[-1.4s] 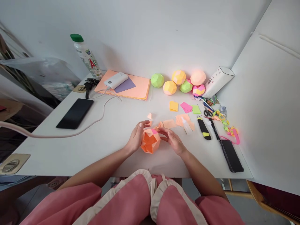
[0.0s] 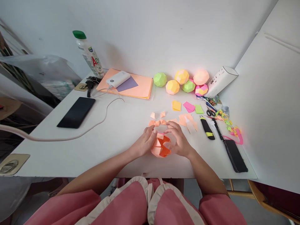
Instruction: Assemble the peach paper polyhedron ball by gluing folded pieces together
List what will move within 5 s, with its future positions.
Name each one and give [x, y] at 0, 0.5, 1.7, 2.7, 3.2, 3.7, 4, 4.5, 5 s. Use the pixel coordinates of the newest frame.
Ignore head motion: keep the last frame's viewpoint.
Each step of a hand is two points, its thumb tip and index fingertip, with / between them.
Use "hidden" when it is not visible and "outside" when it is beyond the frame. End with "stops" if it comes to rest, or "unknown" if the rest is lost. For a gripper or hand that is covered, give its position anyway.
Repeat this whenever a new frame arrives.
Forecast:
open peach paper polyhedron ball: [160, 146] [160, 149] [161, 138] [162, 145] [163, 146] [164, 148] stops
small white glue bottle: [189, 125] [189, 125] [189, 125] [190, 123] [186, 129] [187, 138] [185, 143] [184, 147] [184, 147]
left hand: [157, 130]/[156, 127] [156, 138]/[162, 139] [159, 135]/[156, 142] [161, 136]/[157, 142] [163, 137]/[158, 145] [165, 141]/[162, 146] stops
right hand: [162, 143]/[163, 135] [154, 156]/[161, 144] [164, 139]/[167, 142] [190, 125]/[189, 121] [186, 143]/[189, 127] [184, 145]/[184, 134] [181, 153]/[181, 139] [178, 160]/[179, 143] [178, 159]/[180, 143]

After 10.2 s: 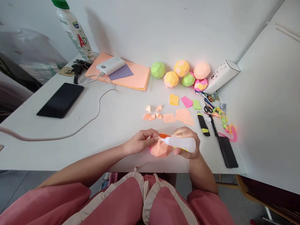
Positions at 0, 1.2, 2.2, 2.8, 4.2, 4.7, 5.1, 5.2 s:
open peach paper polyhedron ball: [160, 146] [157, 143] [154, 147] stops
small white glue bottle: [180, 143] [177, 121] [172, 120] stops
left hand: [160, 137]/[157, 143] [157, 134]/[155, 140] [158, 141]/[156, 147] [156, 141]/[154, 146] [154, 141]/[150, 146] stops
right hand: [172, 156]/[174, 140] [173, 126]/[176, 118] [159, 145]/[160, 141] [158, 146]/[157, 143] [158, 147]/[159, 144] stops

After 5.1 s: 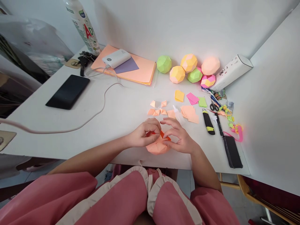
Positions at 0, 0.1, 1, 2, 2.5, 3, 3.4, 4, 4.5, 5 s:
open peach paper polyhedron ball: [158, 143] [158, 143] [158, 143] [157, 139] [159, 137] [160, 135] [161, 131] [164, 134] [162, 140] [160, 140]
small folded peach paper piece: [164, 112] [164, 112] [164, 112] [164, 112] [164, 112] [164, 112] [164, 112] [164, 112] [164, 112] [170, 113]
right hand: [163, 142]/[165, 141] [163, 141]/[165, 141] [169, 132]/[168, 134] [160, 139]/[165, 143] [161, 135]/[163, 140] [161, 135]/[163, 139] [161, 135]/[166, 139] [183, 114]/[183, 122] [169, 113]/[165, 110] [168, 117]/[166, 117]

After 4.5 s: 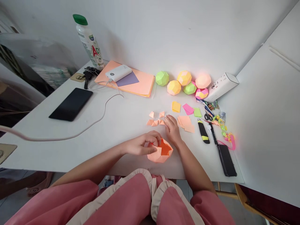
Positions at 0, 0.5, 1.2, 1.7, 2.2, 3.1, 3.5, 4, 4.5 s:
small white glue bottle: [175, 127] [175, 127] [175, 127] [175, 127] [175, 127] [175, 127] [176, 123] [184, 120] [181, 137]
small folded peach paper piece: [162, 122] [167, 124] [166, 138] [164, 140] [165, 135] [167, 138] [165, 134] stops
left hand: [158, 150]/[152, 151] [157, 147]/[151, 147] [156, 141]/[148, 143] [156, 141]/[149, 142] [155, 147]/[148, 146] [155, 150]/[150, 153] [157, 147]/[152, 149] [157, 143]/[153, 146] [157, 143]/[153, 146]
right hand: [166, 124]/[162, 121] [165, 127]/[164, 127] [168, 138]/[166, 140] [166, 139]/[165, 138] [168, 133]/[168, 134] [167, 133]/[165, 134] [176, 129]/[176, 122] [183, 123]/[187, 119] [178, 137]/[183, 131]

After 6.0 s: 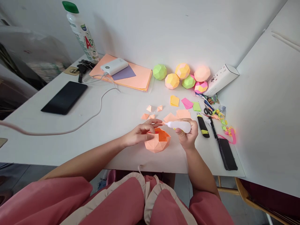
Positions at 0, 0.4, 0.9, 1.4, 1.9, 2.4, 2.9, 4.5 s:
open peach paper polyhedron ball: [157, 141] [157, 141] [157, 141] [158, 140] [157, 140] [158, 140] [157, 140] [150, 141]
small white glue bottle: [179, 126] [179, 125] [178, 126] [180, 126] [178, 127] [179, 126] [181, 126] [177, 119]
small folded peach paper piece: [160, 124] [160, 124] [160, 123] [162, 123] [162, 123] [162, 122] [162, 122] [164, 129]
left hand: [154, 136]/[151, 140] [155, 136]/[150, 140] [154, 136]/[151, 139] [155, 136]/[151, 140] [155, 136]/[152, 140] [155, 135]/[151, 139] [154, 135]/[150, 138] [149, 131]/[146, 135]
right hand: [175, 129]/[182, 124] [176, 128]/[183, 125] [175, 130]/[182, 125] [176, 129]/[182, 125] [176, 131]/[182, 125] [176, 130]/[183, 124] [181, 128]/[187, 125] [165, 127]/[166, 134]

